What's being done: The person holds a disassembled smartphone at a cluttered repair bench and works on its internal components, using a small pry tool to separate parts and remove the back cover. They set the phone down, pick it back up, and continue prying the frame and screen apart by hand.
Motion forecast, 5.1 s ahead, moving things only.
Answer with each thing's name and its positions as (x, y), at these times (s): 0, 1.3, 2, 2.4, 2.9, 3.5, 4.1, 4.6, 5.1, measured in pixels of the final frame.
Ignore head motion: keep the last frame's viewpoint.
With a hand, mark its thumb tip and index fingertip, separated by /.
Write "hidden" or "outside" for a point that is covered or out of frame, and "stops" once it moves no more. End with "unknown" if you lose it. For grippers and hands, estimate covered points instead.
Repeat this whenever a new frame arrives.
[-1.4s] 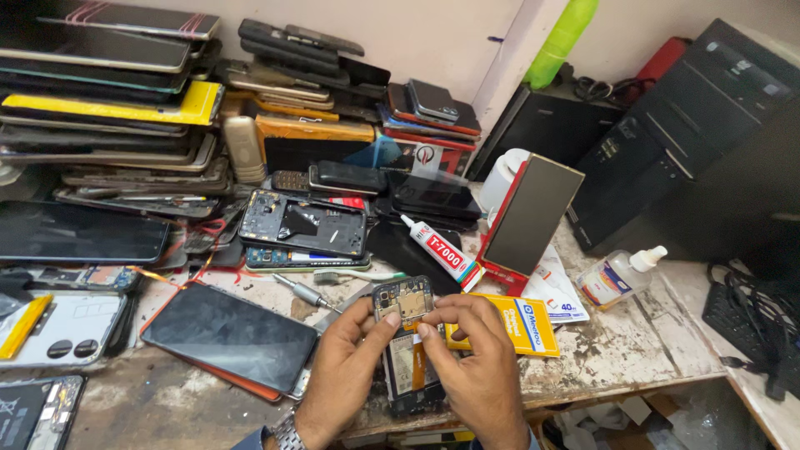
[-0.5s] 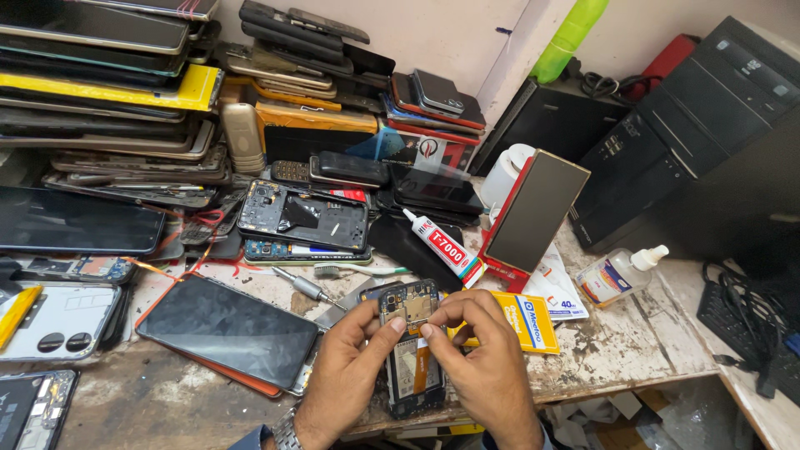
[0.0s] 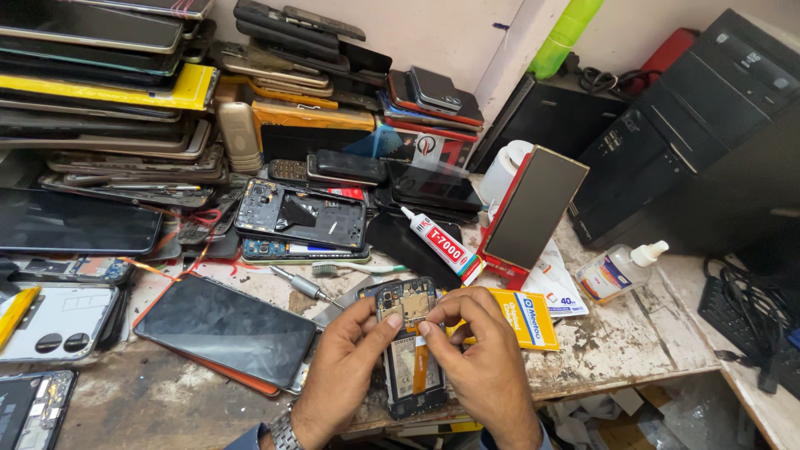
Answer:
opened smartphone with orange flex cable: (411, 346) (408, 341) (396, 325) (372, 283) (362, 258) (327, 235) (201, 175) (278, 195) (275, 205)
small silver screwdriver: (305, 286) (305, 286) (305, 286) (305, 286) (305, 286) (305, 286) (305, 286) (341, 259) (370, 236)
left hand: (395, 320)/(410, 307) (388, 313)/(403, 302) (369, 287)/(391, 277) (336, 243)/(413, 261) (322, 212)/(406, 237) (271, 198)/(372, 208) (101, 152)/(200, 107) (202, 167)/(312, 158) (199, 178)/(313, 168)
right hand: (425, 327)/(434, 322) (449, 342)/(453, 330) (435, 375)/(434, 339) (424, 363)/(447, 325) (369, 398)/(415, 322) (401, 395)/(436, 337) (475, 364)/(479, 351) (302, 302)/(305, 275) (374, 257)/(367, 223)

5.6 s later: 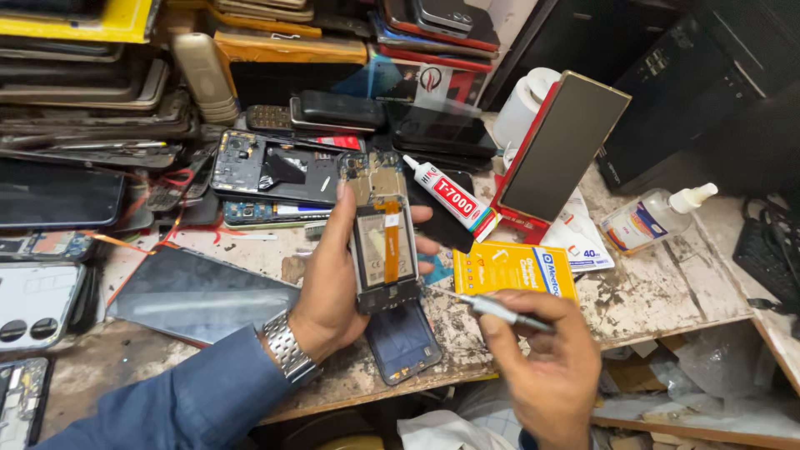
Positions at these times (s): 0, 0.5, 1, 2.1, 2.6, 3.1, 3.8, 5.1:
opened smartphone with orange flex cable: (380, 231) (374, 244) (377, 245) (379, 244) (384, 248) (409, 283) (385, 254) (414, 266)
small silver screwdriver: (498, 310) (456, 324) (456, 322) (452, 317) (458, 325) (452, 345) (467, 347) (494, 287)
left hand: (337, 187)/(417, 206) (335, 198)/(411, 218) (338, 201)/(407, 218) (344, 198)/(402, 205) (358, 204)/(408, 217) (408, 239)/(437, 256) (353, 200)/(421, 229) (396, 223)/(440, 249)
right hand: (488, 319)/(508, 298) (459, 333)/(468, 311) (450, 329)/(459, 305) (454, 322)/(464, 291) (460, 332)/(461, 311) (449, 355)/(448, 335) (469, 348)/(475, 332) (467, 266)/(468, 256)

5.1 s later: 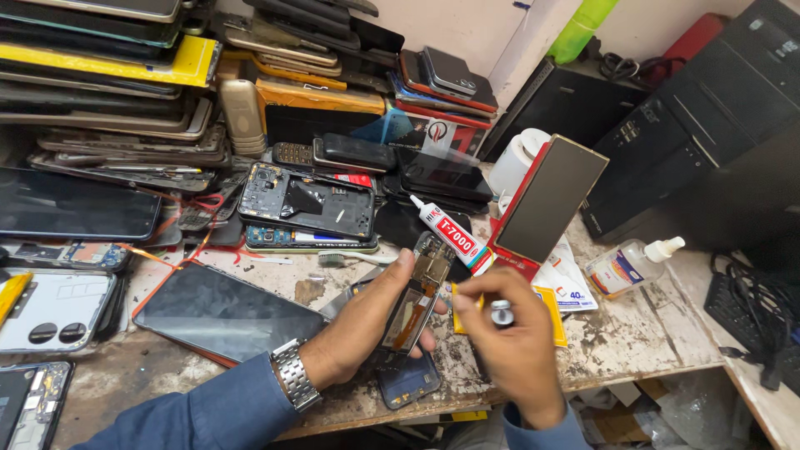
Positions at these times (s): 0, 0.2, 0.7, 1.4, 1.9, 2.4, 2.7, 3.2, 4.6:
opened smartphone with orange flex cable: (415, 296) (417, 302) (419, 306) (420, 312) (419, 311) (399, 286) (392, 280) (389, 276) (383, 276)
small silver screwdriver: (498, 312) (472, 309) (456, 308) (456, 309) (457, 311) (534, 311) (522, 330) (504, 344) (484, 359)
left hand: (402, 255)/(439, 282) (408, 262)/(442, 280) (415, 261)/(445, 279) (418, 265)/(450, 286) (415, 261)/(449, 282) (371, 233)/(429, 266) (361, 227)/(430, 265) (352, 223)/(429, 261) (349, 226)/(415, 259)
right hand: (466, 299)/(467, 289) (442, 299)/(444, 286) (447, 298)/(438, 278) (455, 302)/(440, 284) (448, 302)/(438, 284) (576, 280)/(530, 291) (568, 301)/(533, 306) (504, 350)/(530, 332) (481, 364)/(506, 345)

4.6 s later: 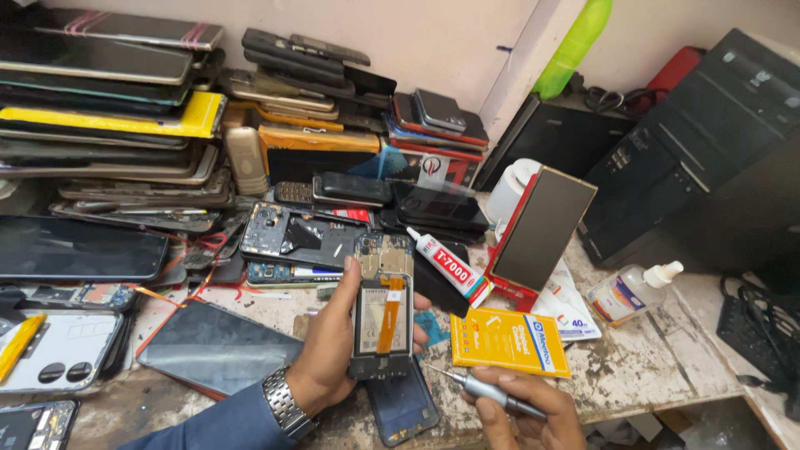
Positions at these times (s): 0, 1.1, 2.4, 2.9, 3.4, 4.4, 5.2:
small silver screwdriver: (488, 391) (438, 388) (441, 377) (449, 381) (451, 383) (451, 385) (439, 376)
left hand: (348, 259)/(414, 290) (346, 263)/(400, 275) (345, 255)/(405, 273) (337, 252)/(407, 275) (338, 251)/(417, 290) (337, 252)/(412, 280) (339, 259)/(400, 276)
right hand: (485, 397)/(509, 377) (431, 395)/(438, 375) (441, 380)/(446, 364) (450, 379)/(458, 367) (453, 379)/(463, 368) (452, 383)/(462, 372) (431, 382)/(438, 365)

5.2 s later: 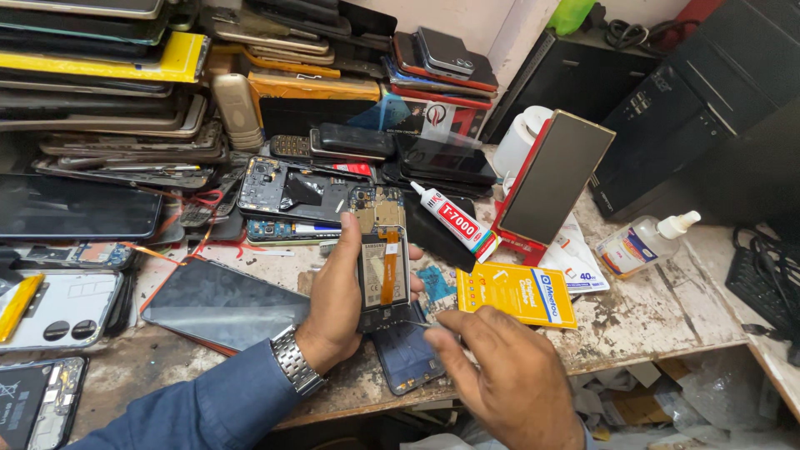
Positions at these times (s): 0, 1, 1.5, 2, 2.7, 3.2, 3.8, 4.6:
opened smartphone with orange flex cable: (381, 259) (382, 259) (387, 264) (406, 291) (390, 270) stops
left hand: (341, 216)/(404, 232) (345, 217)/(402, 232) (357, 221)/(408, 235) (395, 240)/(430, 269) (363, 216)/(419, 248) (363, 217)/(418, 245) (364, 220)/(413, 240) (364, 218)/(414, 240)
right hand: (437, 335)/(444, 319) (448, 331)/(454, 295) (449, 343)/(459, 322) (447, 351)/(451, 331) (438, 352)/(446, 334) (438, 351)/(445, 330) (425, 351)/(431, 326) (441, 350)/(448, 313)

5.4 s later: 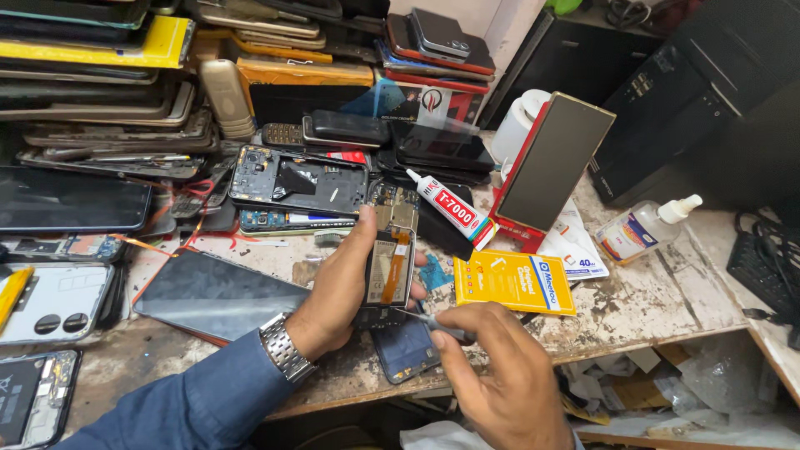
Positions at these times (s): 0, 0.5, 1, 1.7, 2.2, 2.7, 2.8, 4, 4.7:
opened smartphone with orange flex cable: (389, 256) (404, 288) (374, 248) (368, 236) (369, 237) (369, 239) (371, 240) (385, 248) (394, 266)
small silver screwdriver: (442, 328) (450, 340) (513, 323) (433, 319) (430, 319) (414, 315) (422, 317) (462, 328) (478, 334)
left hand: (362, 211)/(411, 232) (396, 233)/(434, 267) (335, 197)/(398, 222) (316, 193)/(395, 213) (319, 194)/(400, 219) (324, 195)/(404, 233) (326, 195)/(405, 233) (353, 204)/(409, 225) (366, 212)/(426, 252)
right hand: (439, 339)/(450, 319) (447, 350)/(451, 332) (506, 328)/(519, 308) (431, 332)/(438, 314) (429, 333)/(435, 311) (416, 351)/(421, 315) (421, 334)/(423, 298) (461, 342)/(466, 318) (481, 349)/(486, 328)

